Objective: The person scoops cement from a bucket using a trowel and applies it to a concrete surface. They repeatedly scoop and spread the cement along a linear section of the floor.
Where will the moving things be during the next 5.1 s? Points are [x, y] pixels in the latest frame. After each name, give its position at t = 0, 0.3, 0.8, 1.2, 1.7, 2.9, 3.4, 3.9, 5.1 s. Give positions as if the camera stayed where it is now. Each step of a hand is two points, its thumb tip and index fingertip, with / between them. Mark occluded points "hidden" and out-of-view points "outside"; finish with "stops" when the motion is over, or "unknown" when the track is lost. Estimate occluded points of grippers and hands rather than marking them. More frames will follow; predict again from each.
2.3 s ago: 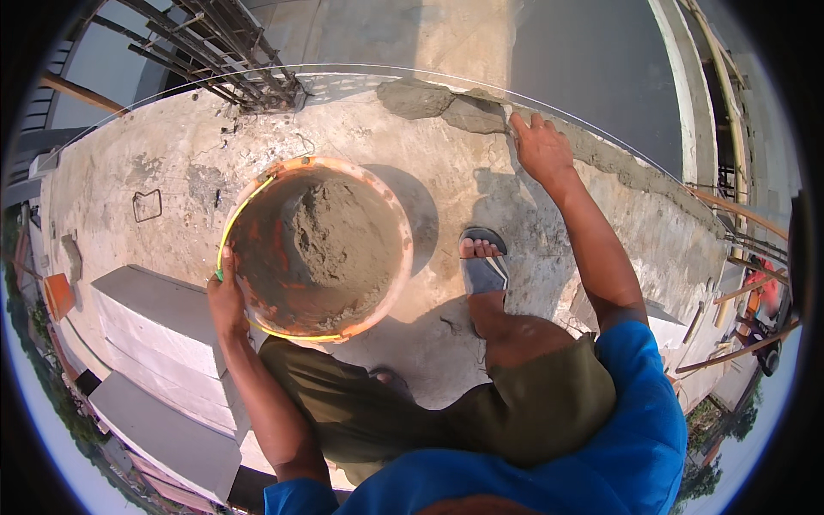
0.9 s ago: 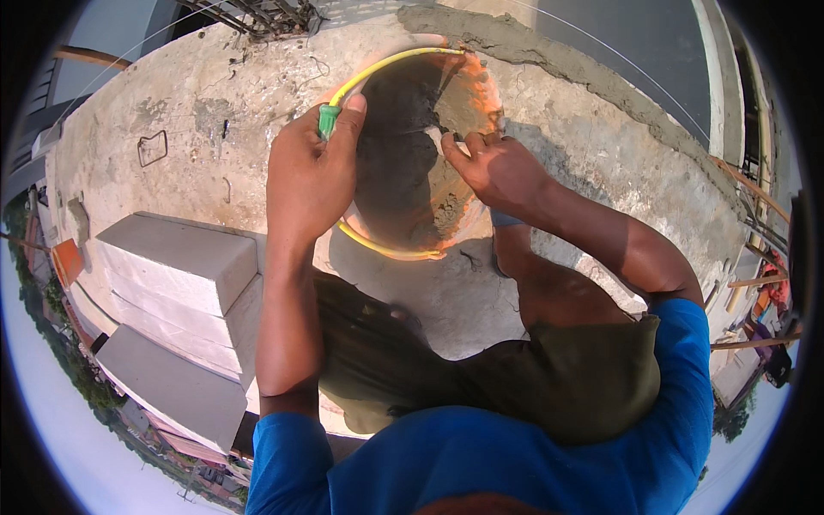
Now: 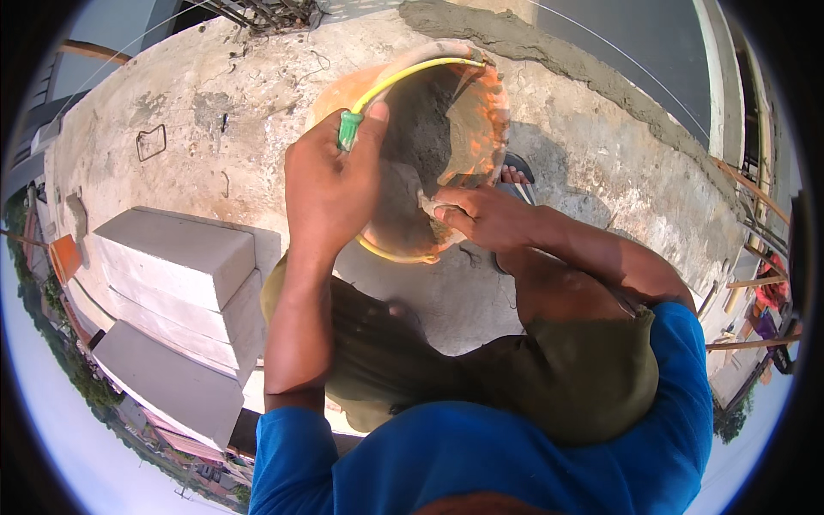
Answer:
orange cement bucket with yellow handle: [409, 152] [331, 152] [295, 173] [300, 167] [300, 163] [363, 158] [299, 172] [295, 176] [353, 147]
trowel with wooden handle: [425, 203] [476, 165] [435, 9] [507, 28] [512, 54] [402, 188] [448, 38] [384, 14] [437, 108]
left hand: [375, 108]/[361, 152] [225, 147]/[243, 161] [197, 169]/[215, 181] [202, 169]/[221, 182] [203, 166]/[222, 173] [303, 111]/[309, 151] [201, 179]/[223, 192] [197, 177]/[221, 186] [273, 116]/[285, 137]
right hand: [444, 212]/[440, 203] [508, 170]/[495, 175] [453, 24]/[459, 14] [510, 50]/[513, 37] [523, 52]/[522, 62] [414, 201]/[413, 190] [469, 47]/[469, 47] [396, 11]/[406, 19] [487, 124]/[470, 91]

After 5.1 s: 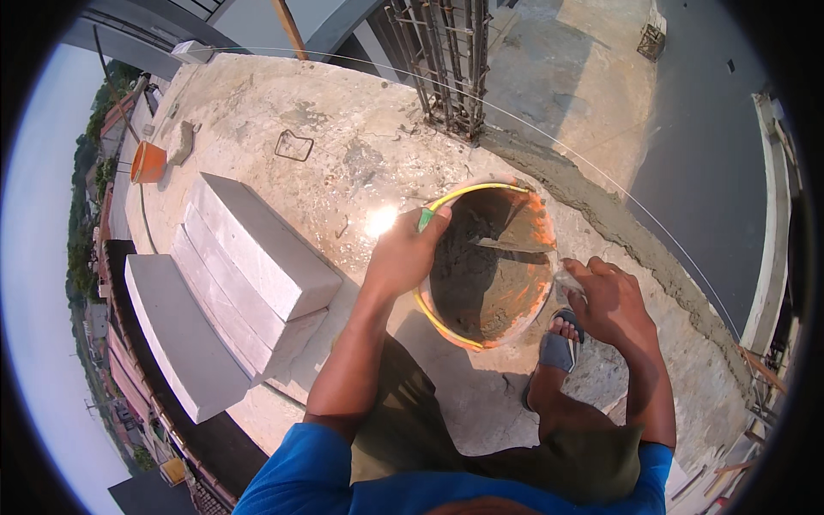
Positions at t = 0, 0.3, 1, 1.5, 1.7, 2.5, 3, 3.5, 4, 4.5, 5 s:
orange cement bucket with yellow handle: [485, 264] [485, 273] [419, 267] stops
trowel with wooden handle: [547, 260] [526, 276] [456, 262] stops
long white concrete block: [268, 242] [268, 242] [268, 242] [289, 230] [286, 217] [306, 214] [306, 214] [282, 195] [273, 152] [312, 82] [319, 78]
rectangular bent wire loop: [294, 145] [294, 145] [294, 145] [294, 145] [294, 145] [294, 145] [310, 150] [209, 169] [207, 144] stops
left hand: [447, 211]/[440, 228] [469, 224]/[458, 230] [265, 261]/[265, 262] [242, 268]/[232, 266] unknown
right hand: [578, 287]/[577, 258] [548, 305]/[544, 280] [278, 264]/[295, 219] [325, 250]/[340, 250] [326, 226]/[336, 228] [398, 77]/[410, 74] [315, 141]/[322, 136] [238, 218]/[225, 182] [270, 160]/[248, 137] [322, 82]/[301, 60] [335, 83]/[328, 41]

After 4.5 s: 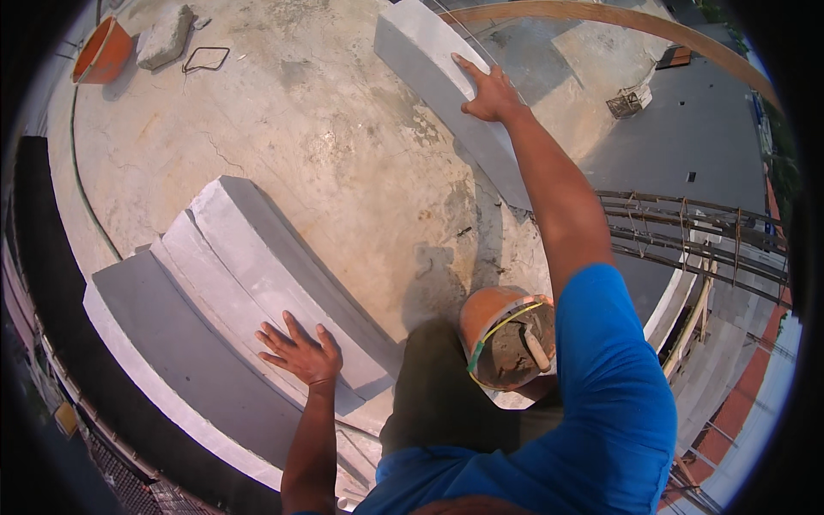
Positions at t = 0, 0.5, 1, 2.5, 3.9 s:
orange cement bucket with yellow handle: [509, 339] [509, 339] [509, 339] [515, 343] [487, 322]
long white concrete block: [457, 100] [467, 104] [482, 122] [473, 110] [473, 110]
left hand: [316, 327]/[282, 313] [312, 330]/[277, 318] [313, 331]/[279, 317] [300, 316]/[271, 304] [458, 355]/[440, 337]
right hand: [465, 107]/[452, 58] [486, 128]/[506, 77] [480, 114]/[510, 65] [539, 345]/[538, 321] [529, 343]/[529, 332]

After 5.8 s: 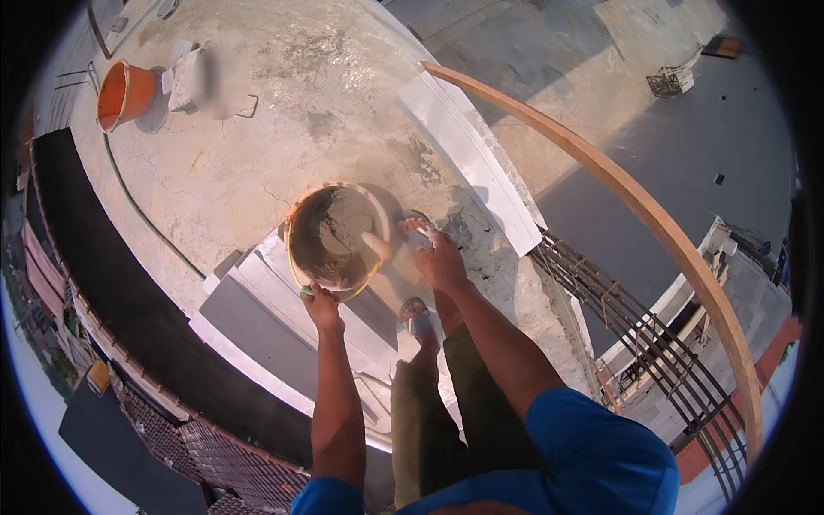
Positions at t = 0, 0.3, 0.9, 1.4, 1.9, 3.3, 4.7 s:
orange cement bucket with yellow handle: [340, 237] [340, 233] [340, 233] [340, 233] [340, 233] [366, 205] [405, 229]
trowel with wooden handle: [366, 237] [366, 237] [366, 237] [366, 237] [366, 237] [458, 261] [408, 254]
long white concrete block: [471, 157] [471, 157] [464, 153] [306, 126] [246, 144] [245, 135] [245, 135]
left hand: [312, 279]/[318, 283] [338, 314]/[324, 322] [386, 386]/[381, 387] [418, 403]/[416, 404] [350, 344]/[348, 340] [333, 186]/[316, 188] [400, 206]/[383, 213]
right hand: [419, 252]/[431, 234] [461, 198]/[483, 164] [466, 180]/[496, 145] [312, 147]/[308, 99] [253, 162]/[249, 139] [448, 274]/[466, 263] [418, 262]/[413, 255]

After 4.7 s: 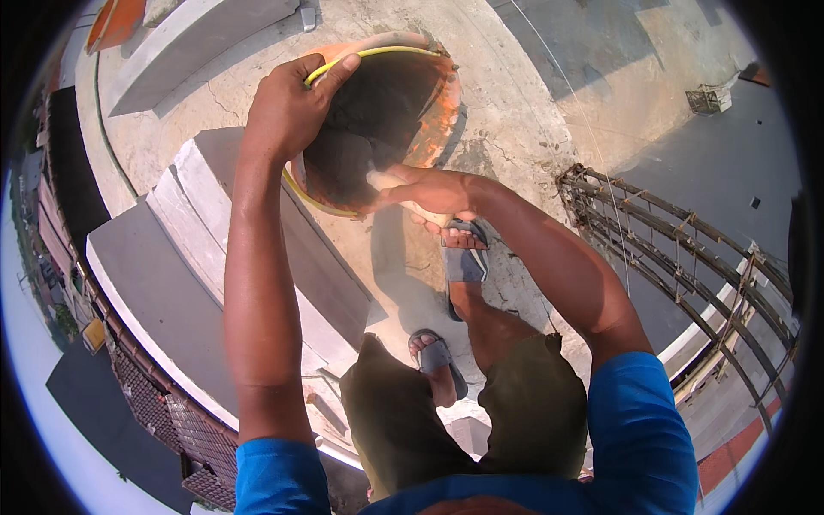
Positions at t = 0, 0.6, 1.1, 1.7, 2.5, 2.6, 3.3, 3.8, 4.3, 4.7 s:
orange cement bucket with yellow handle: [373, 126] [366, 144] [377, 148] [378, 148] [369, 141] [369, 145] [372, 147] [365, 141] [367, 149] [362, 141]
trowel with wooden handle: [380, 183] [384, 159] [416, 154] [430, 156] [402, 163] [394, 172] [378, 189] [405, 164] [379, 197] [378, 184]
left hand: [355, 59]/[331, 87] [362, 90]/[340, 95] [377, 99]/[350, 103] [385, 99]/[354, 106] [349, 86]/[333, 90] [353, 89]/[333, 102] [363, 98]/[336, 123] [343, 92]/[322, 122] [368, 98]/[336, 123] [335, 87]/[318, 115]
right hand: [397, 197]/[392, 190] [395, 190]/[400, 168] [432, 180]/[428, 156] [436, 180]/[442, 155] [423, 197]/[417, 169] [404, 199]/[404, 172] [399, 234]/[398, 201] [418, 184]/[417, 150] [387, 219]/[390, 190] [394, 205]/[394, 176]

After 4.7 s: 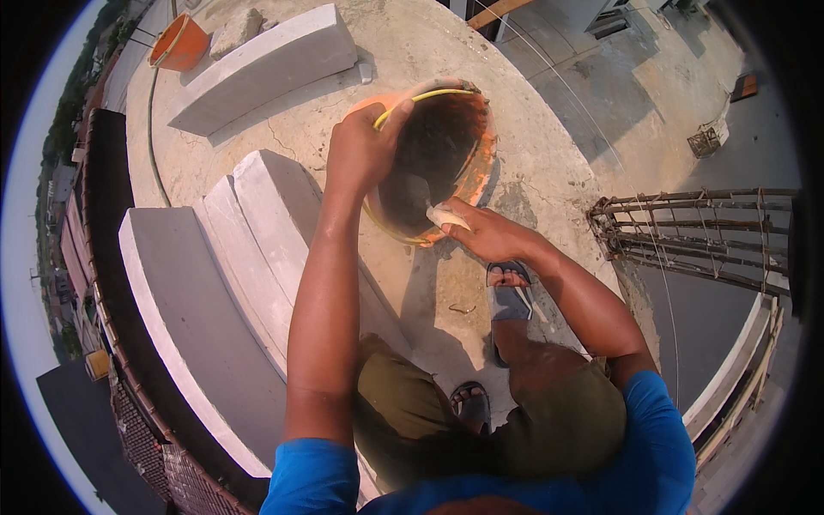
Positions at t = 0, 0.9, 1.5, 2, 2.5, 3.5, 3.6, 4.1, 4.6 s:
trowel with wooden handle: [431, 210] [449, 176] [437, 131] [449, 194] [432, 207] [568, 200] [585, 192] [572, 190] [566, 220]
left hand: [408, 102]/[387, 133] [408, 106]/[389, 127] [418, 106]/[399, 130] [410, 97]/[388, 122] [397, 98]/[379, 121] [383, 85]/[372, 117] [389, 85]/[375, 118] [396, 88]/[382, 113] [381, 92]/[368, 110]
right hand: [448, 228]/[445, 206] [469, 195]/[460, 174] [448, 163]/[433, 135] [460, 214]/[453, 187] [447, 248]/[445, 220] [578, 222]/[574, 212] [588, 218]/[596, 199] [571, 195]/[569, 195] [564, 231]/[556, 229]

